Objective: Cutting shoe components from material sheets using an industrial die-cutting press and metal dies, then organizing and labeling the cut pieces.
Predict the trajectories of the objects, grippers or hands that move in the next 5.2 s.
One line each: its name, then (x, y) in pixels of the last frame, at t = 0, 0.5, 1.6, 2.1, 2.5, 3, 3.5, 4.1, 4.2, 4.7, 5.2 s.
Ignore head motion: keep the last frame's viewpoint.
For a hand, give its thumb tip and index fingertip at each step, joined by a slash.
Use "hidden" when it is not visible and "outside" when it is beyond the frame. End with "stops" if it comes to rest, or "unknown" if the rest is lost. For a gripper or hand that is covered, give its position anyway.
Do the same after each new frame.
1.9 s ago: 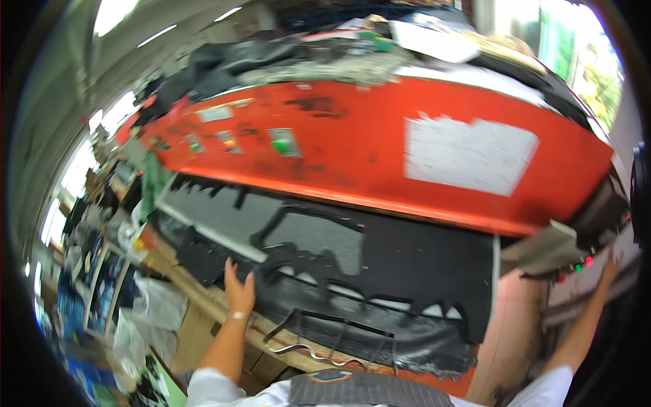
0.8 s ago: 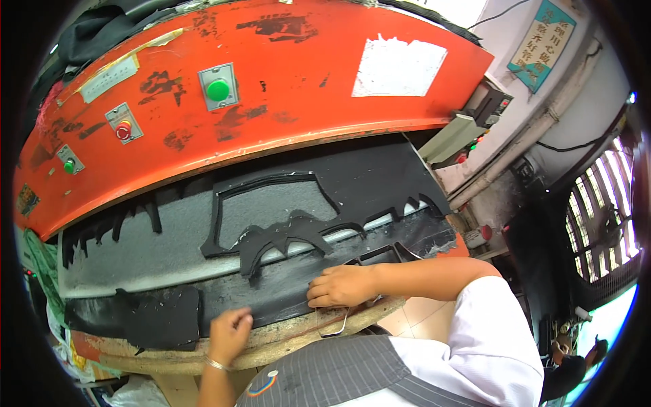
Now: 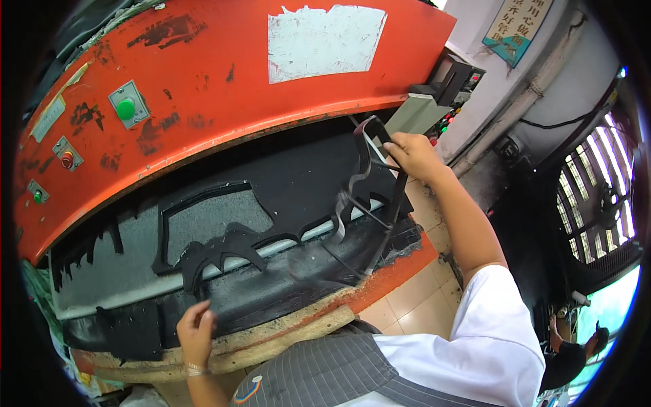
large scalloped metal cutting die: (366, 198) (318, 181) (316, 183) (316, 181) (320, 194) (320, 194) (320, 194) (320, 194) (320, 194) hidden hidden
stack of black cut fabric pieces: (132, 332) (132, 332) (132, 332) (132, 332) (128, 324) (129, 328) (128, 327) (124, 328) (124, 330) (128, 344) (125, 342)
left hand: (210, 312)/(209, 304) (290, 235)/(261, 207) (292, 245)/(262, 216) (298, 248)/(275, 217) (164, 322)/(148, 316) (148, 328)/(141, 324) (150, 329)/(142, 325) (158, 337)/(146, 328) (161, 339)/(147, 330) (244, 381)/(231, 376) (318, 406)/(314, 404)
right hand: (383, 151)/(387, 148) (364, 153)/(368, 159) (365, 190)/(366, 177) (372, 184)/(373, 164) (359, 218)/(363, 198) (294, 299)/(287, 288) (296, 297)/(291, 289) (295, 292)/(291, 286) (295, 291)/(292, 285) (269, 337)/(252, 326) (290, 166)/(296, 149)

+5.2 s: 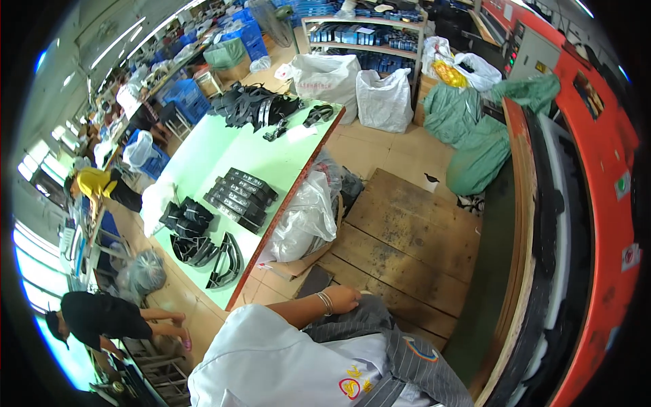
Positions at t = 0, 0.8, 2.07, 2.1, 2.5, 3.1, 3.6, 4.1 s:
large scalloped metal cutting die: hidden outside (563, 173) (545, 157) (361, 138) (317, 132) (313, 162) (302, 169)
stack of black cut fabric pieces: (552, 231) (555, 231) (512, 160) (504, 156) (382, 145) (326, 136) (329, 173) (320, 178)
white paper slip: hidden hidden (303, 128) (303, 128) (303, 128) (303, 128) (303, 141) (305, 150)
left hand: (357, 305)/(358, 301) (536, 234)/(536, 223) (515, 176)/(505, 162) (507, 172)/(497, 160) (368, 153)/(372, 158) (314, 151)/(320, 156) (320, 186)/(318, 192) (313, 192)/(312, 198)
right hand: outside outside (557, 249)/(561, 243) (546, 235)/(550, 228) (392, 161)/(396, 153) (338, 153)/(338, 150) (310, 151)/(304, 146) (309, 159)/(301, 156)

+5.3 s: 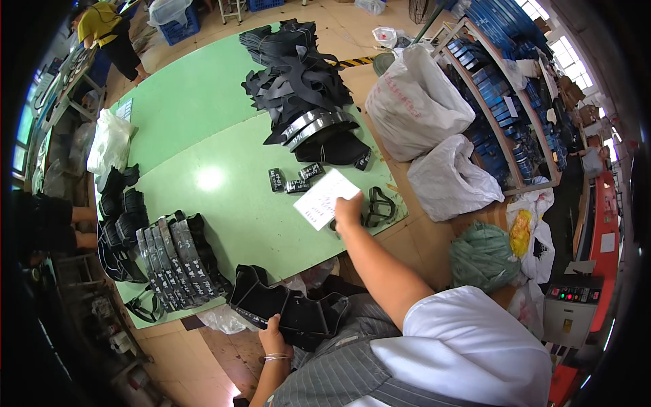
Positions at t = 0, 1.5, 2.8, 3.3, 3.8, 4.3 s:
large scalloped metal cutting die: (285, 303) (273, 249) (262, 198) (248, 165) (243, 170) (243, 170)
stack of black cut fabric pieces: (295, 315) (281, 265) (267, 207) (256, 174) (263, 171) (263, 171)
white paper slip: (327, 198) (344, 187) stops
left hand: (277, 314)/(278, 315) (264, 270)/(256, 261) (246, 258)/(229, 250) (254, 267)/(239, 254) (257, 260)/(243, 249) (275, 282)/(270, 269)
right hand: (340, 199)/(350, 189) (314, 217)/(312, 200) (290, 259)/(272, 244) (271, 216)/(258, 202) (249, 247)/(240, 219) (250, 230)/(240, 217)

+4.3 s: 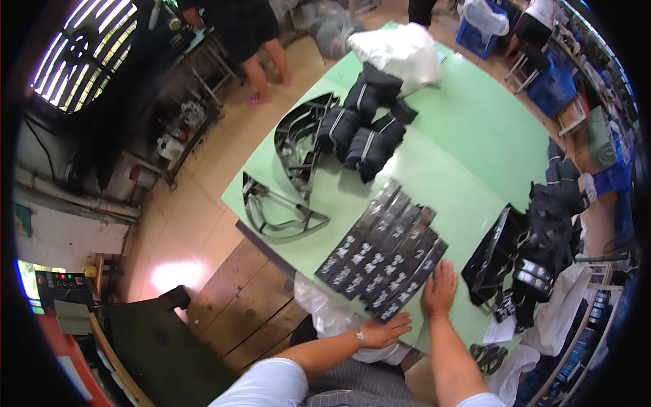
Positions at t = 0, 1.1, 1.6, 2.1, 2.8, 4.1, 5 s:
curved metal cutting die: (277, 214) (266, 196) (267, 205) (261, 208) (269, 214) (295, 67) (277, 77)
left hand: (396, 332)/(409, 324) (244, 221)/(242, 215) (263, 219)/(255, 210) (270, 213)/(264, 208) (299, 249)/(293, 233) (256, 135)/(255, 111) (240, 160)/(228, 129)
right hand: (430, 281)/(438, 265) (448, 264)/(458, 254) (454, 264)/(471, 255) (454, 259)/(462, 247) (449, 260)/(459, 248) (452, 270)/(460, 259) (450, 270)/(459, 256)

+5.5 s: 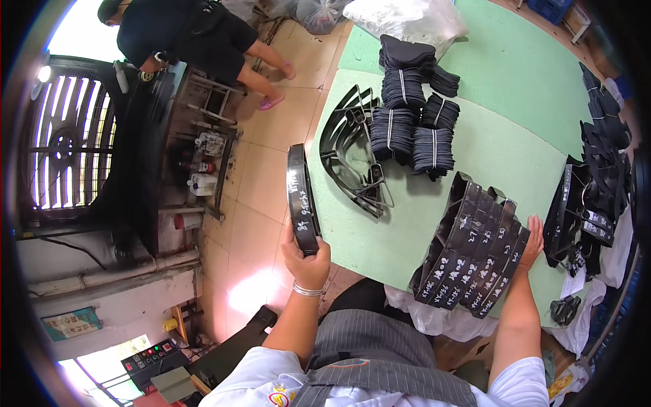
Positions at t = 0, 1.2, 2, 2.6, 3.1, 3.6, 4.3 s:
curved metal cutting die: (302, 198) (362, 227) (397, 215) (397, 215) (397, 215) (337, 192) (348, 172)
nested curved metal dies: (351, 151) (351, 151) (347, 122) (348, 86) stops
left hand: (320, 239)/(287, 217) (341, 233)/(317, 223) (346, 163)/(324, 162) (332, 123)/(313, 114) (315, 186)/(290, 174) (305, 224)/(297, 210) (320, 195)/(302, 184)

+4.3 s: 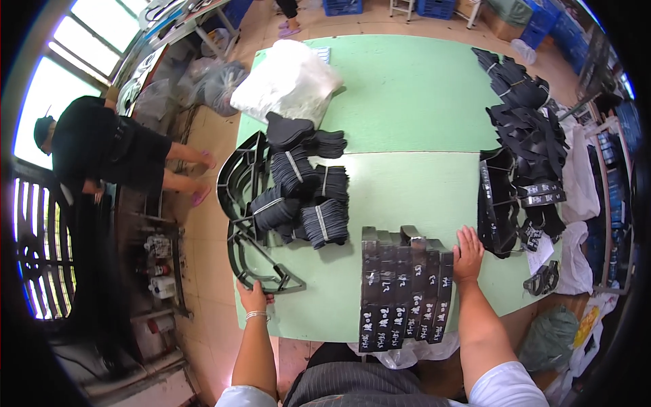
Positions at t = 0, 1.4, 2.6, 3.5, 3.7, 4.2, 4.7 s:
curved metal cutting die: (259, 265) (331, 265) stops
white plastic bag of rubber bands: (287, 83) (272, 83) (483, 41) (467, 118) (468, 138) stops
yellow utility knife: hidden hidden hidden (387, 77) (387, 77) (387, 77) (373, 74)
left hand: (257, 282)/(239, 275) (330, 87)/(313, 76) (447, 31)/(454, 31) (439, 128)/(441, 90) (452, 150)/(456, 134) (324, 102)/(314, 90) (320, 101)/(302, 106)
right hand: (457, 247)/(461, 231) (446, 254)/(450, 239) unknown

